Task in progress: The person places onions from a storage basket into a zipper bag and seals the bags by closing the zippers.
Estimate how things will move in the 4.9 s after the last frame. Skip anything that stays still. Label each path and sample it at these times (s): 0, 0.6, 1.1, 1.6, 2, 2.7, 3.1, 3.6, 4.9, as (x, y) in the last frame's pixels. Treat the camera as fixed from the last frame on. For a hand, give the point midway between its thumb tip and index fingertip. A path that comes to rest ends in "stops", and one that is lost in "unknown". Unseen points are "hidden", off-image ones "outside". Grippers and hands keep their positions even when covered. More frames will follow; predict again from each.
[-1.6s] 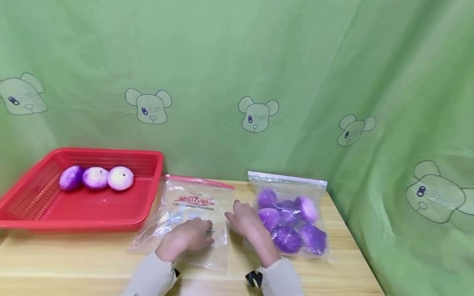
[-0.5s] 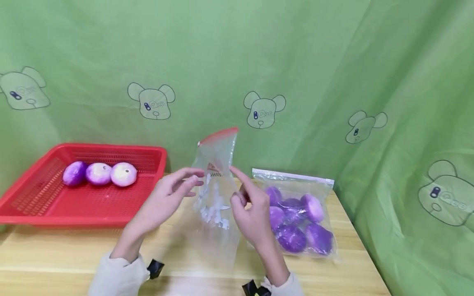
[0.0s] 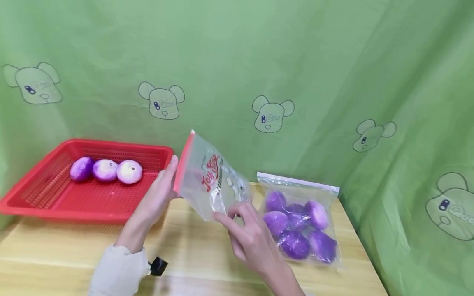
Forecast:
clear Toy Story bag with red zipper: (213, 181) (224, 211) (228, 206) (237, 212) (246, 190) (246, 194) (226, 193) (214, 191) (217, 197)
left hand: (203, 165) (230, 193) (239, 197) (243, 212) (222, 195) (218, 192) (206, 190) (209, 186) (200, 197)
right hand: (235, 218) (234, 196) (237, 189) (258, 202) (280, 191) (290, 188) (257, 191) (229, 191) (232, 186)

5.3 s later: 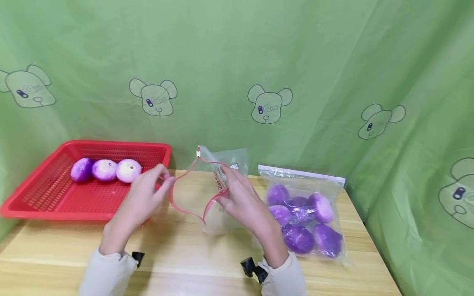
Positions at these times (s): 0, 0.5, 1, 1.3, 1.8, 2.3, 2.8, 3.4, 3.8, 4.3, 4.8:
clear Toy Story bag with red zipper: (212, 191) (214, 193) (215, 194) (215, 194) (216, 195) (216, 194) (217, 194) (219, 193) (219, 193) (224, 192) (223, 187)
purple and white onion: (129, 170) (129, 170) (131, 172) (135, 176) (139, 183) (141, 184) (142, 176) (154, 169) (177, 179) (192, 192) (190, 200)
left hand: (185, 180) (163, 169) (148, 176) (152, 174) (152, 181) (153, 189) (155, 181) (170, 173) (192, 182) (208, 191) (203, 195)
right hand: (231, 181) (230, 182) (227, 187) (227, 188) (229, 188) stops

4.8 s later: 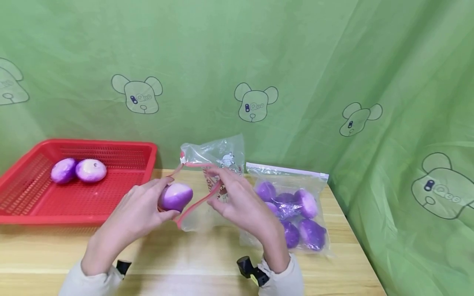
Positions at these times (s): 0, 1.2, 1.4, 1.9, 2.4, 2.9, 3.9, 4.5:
clear Toy Story bag with red zipper: (210, 184) (201, 187) (201, 187) (200, 188) (200, 188) stops
purple and white onion: (176, 197) (217, 206) (216, 206) (215, 209) (214, 211) stops
purple and white onion: (90, 170) (90, 170) (90, 170) (90, 170) (90, 171) (95, 177) (107, 184) (115, 197)
left hand: (190, 194) (160, 168) (149, 168) (130, 165) (116, 170) (109, 174) (119, 179) (131, 189)

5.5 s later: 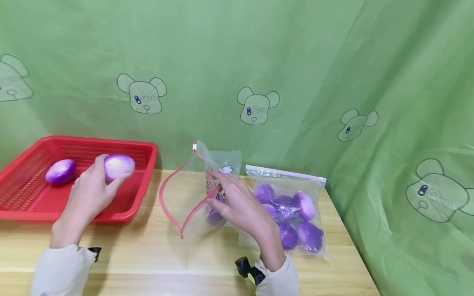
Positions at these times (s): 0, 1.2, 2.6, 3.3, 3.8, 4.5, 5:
clear Toy Story bag with red zipper: (201, 191) (204, 190) (203, 194) (196, 198) (196, 201) (199, 201) (206, 197)
purple and white onion: (216, 215) (216, 216) (211, 222) (212, 227) (216, 227) (219, 228) (223, 226)
purple and white onion: (118, 167) (183, 195) (204, 193) (206, 194) (209, 195) (212, 196) (217, 193)
left hand: (132, 166) (196, 192) (194, 188) (171, 166) (131, 163) (90, 169) (81, 170)
right hand: (220, 185) (220, 186) (226, 180) (223, 181) (218, 183) (223, 182) (232, 178)

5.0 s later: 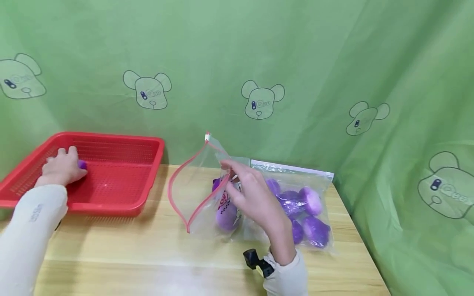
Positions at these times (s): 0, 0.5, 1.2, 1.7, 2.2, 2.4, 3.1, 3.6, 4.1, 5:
clear Toy Story bag with red zipper: (210, 191) (210, 191) (211, 190) (211, 191) (209, 192) (209, 192) (212, 194) (209, 187) (207, 186) (197, 180)
purple and white onion: (76, 167) (77, 169) (101, 154) (131, 154) (153, 160) (169, 166) (201, 197) (210, 198) hidden hidden
left hand: (92, 165) (94, 172) (114, 152) (144, 153) (167, 163) (182, 171) (206, 189) (197, 193) (176, 184) (167, 158)
right hand: (235, 173) (236, 174) (235, 174) (235, 174) (232, 175) (232, 175) (233, 174) (239, 167) (251, 160) (260, 158)

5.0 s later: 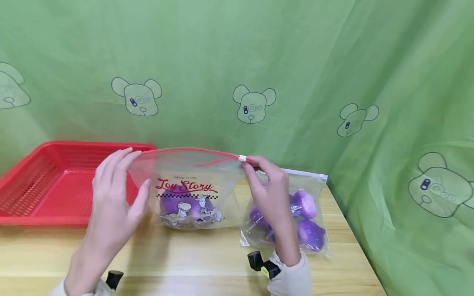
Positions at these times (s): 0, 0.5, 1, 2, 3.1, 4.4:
clear Toy Story bag with red zipper: (190, 188) (159, 197) (152, 197) (173, 204) (180, 205) hidden
left hand: (158, 167) (217, 187) (211, 193) (199, 187) (198, 185) unknown
right hand: (253, 163) (222, 189) (218, 196) (226, 188) (235, 181) unknown

